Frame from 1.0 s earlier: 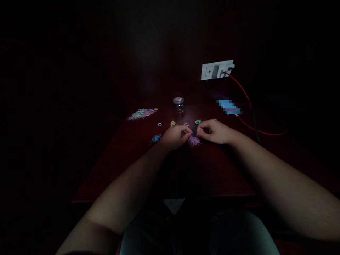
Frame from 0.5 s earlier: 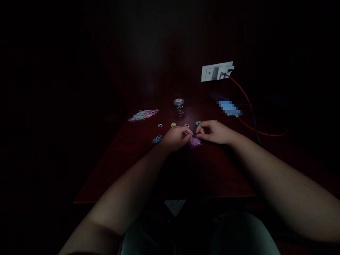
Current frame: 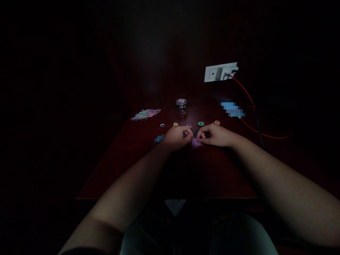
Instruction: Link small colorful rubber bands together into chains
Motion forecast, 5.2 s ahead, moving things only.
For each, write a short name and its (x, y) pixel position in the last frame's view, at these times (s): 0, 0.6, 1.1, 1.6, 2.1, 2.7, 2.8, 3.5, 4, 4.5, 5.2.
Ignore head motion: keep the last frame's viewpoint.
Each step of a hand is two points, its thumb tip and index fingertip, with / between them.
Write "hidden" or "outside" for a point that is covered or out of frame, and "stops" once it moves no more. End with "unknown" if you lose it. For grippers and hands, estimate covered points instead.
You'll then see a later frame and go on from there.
left hand: (191, 136)/(192, 137) (189, 141)/(194, 137) (187, 139)/(193, 137) (190, 139)/(193, 135) (190, 151)/(193, 136) (188, 146)/(190, 139) (188, 145)/(190, 139) (191, 146)/(193, 138) (193, 146)/(195, 138) (193, 144)/(194, 138) (160, 123)/(161, 122)
right hand: (199, 142)/(198, 140) (200, 134)/(199, 136) (199, 135)/(199, 136) (199, 135)/(199, 137) (199, 136)/(198, 137) (200, 137)/(196, 137) (200, 137)/(196, 137) (199, 138)/(196, 139) (199, 136)/(195, 138) (201, 135)/(196, 136) (201, 130)/(197, 132)

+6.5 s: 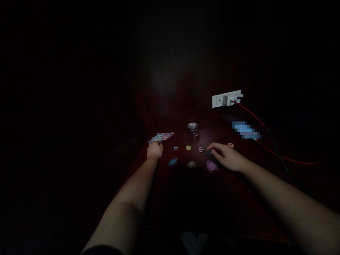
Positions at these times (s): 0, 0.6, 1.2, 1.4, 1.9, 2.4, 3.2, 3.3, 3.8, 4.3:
small pink band: hidden hidden (204, 148) (205, 149) (208, 151) (226, 155) (233, 156) (234, 156) (231, 155) hidden
left hand: (162, 144)/(162, 143) (163, 149)/(160, 149) (203, 149)/(201, 148) (204, 152)/(202, 150) (206, 153)/(205, 150) (205, 153)/(204, 151) (204, 154)/(204, 152) (204, 155)/(204, 152) (205, 155)/(204, 153) (210, 161)/(210, 158)
right hand: (211, 152)/(207, 152) (211, 151)/(206, 151) (209, 155)/(205, 149) (209, 153)/(206, 149) (210, 152)/(209, 150) (228, 152)/(228, 154) (234, 156)/(234, 156) (235, 156)/(234, 156) (233, 155)/(231, 155) (214, 157)/(212, 157)

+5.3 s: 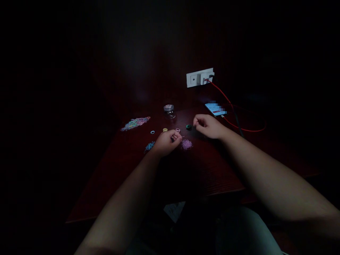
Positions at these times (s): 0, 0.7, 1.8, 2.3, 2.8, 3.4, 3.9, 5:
right hand: (196, 127)/(197, 127) (186, 140)/(186, 139) (185, 141)/(186, 142) (187, 135)/(188, 138) (185, 140)/(187, 142) (186, 138)/(187, 139) (186, 134)/(185, 137) (188, 136)/(188, 136)

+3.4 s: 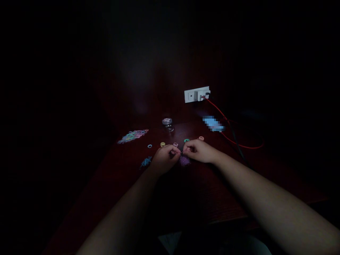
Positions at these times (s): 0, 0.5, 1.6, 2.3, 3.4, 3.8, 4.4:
right hand: (184, 154)/(185, 155) (184, 151)/(183, 153) (186, 152)/(186, 152) (185, 154)/(186, 154) (187, 156)/(186, 157) (188, 160)/(187, 161) (187, 147)/(188, 149)

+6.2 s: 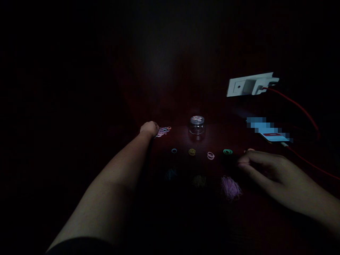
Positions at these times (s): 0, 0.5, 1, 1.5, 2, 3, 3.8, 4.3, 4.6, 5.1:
small pink band: hidden hidden hidden (149, 125) (200, 141) (226, 168) (225, 168) (237, 164) (267, 170) (260, 172)
left hand: (158, 130)/(158, 131) (155, 129)/(155, 129) (151, 126)/(149, 126) (150, 123)/(148, 124) (201, 145)/(197, 143) (222, 174)/(223, 167) (220, 171)/(220, 169) (218, 170)/(218, 170) (219, 173)/(218, 171) (219, 174)/(218, 172)
right hand: (240, 166)/(244, 174) (238, 165)/(240, 171) (237, 165)/(240, 172) (237, 164)/(240, 171) (233, 168)/(229, 165) (233, 171)/(230, 170) (232, 171)/(230, 169) (244, 165)/(245, 165) (273, 171)/(273, 170) (266, 171)/(265, 170)

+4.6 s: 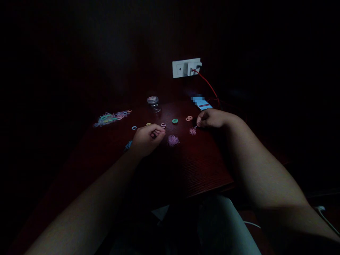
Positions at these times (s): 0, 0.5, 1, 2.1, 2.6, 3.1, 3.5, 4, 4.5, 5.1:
left hand: (163, 133)/(164, 133) (163, 134)/(164, 133) (164, 135)/(164, 134) (164, 135)/(164, 134) (163, 135)/(164, 134) (163, 134)/(163, 134) (163, 134)/(163, 134) (157, 130)/(159, 130) (104, 126)/(106, 124) (128, 116)/(128, 115)
right hand: (198, 127)/(198, 127) (196, 128)/(195, 128) (194, 123)/(193, 125) (190, 121)/(195, 125) (189, 131)/(192, 131) (189, 131)/(192, 131) (190, 131)/(192, 131) (179, 130)/(180, 131) (177, 131)/(179, 133) (176, 128)/(181, 131)

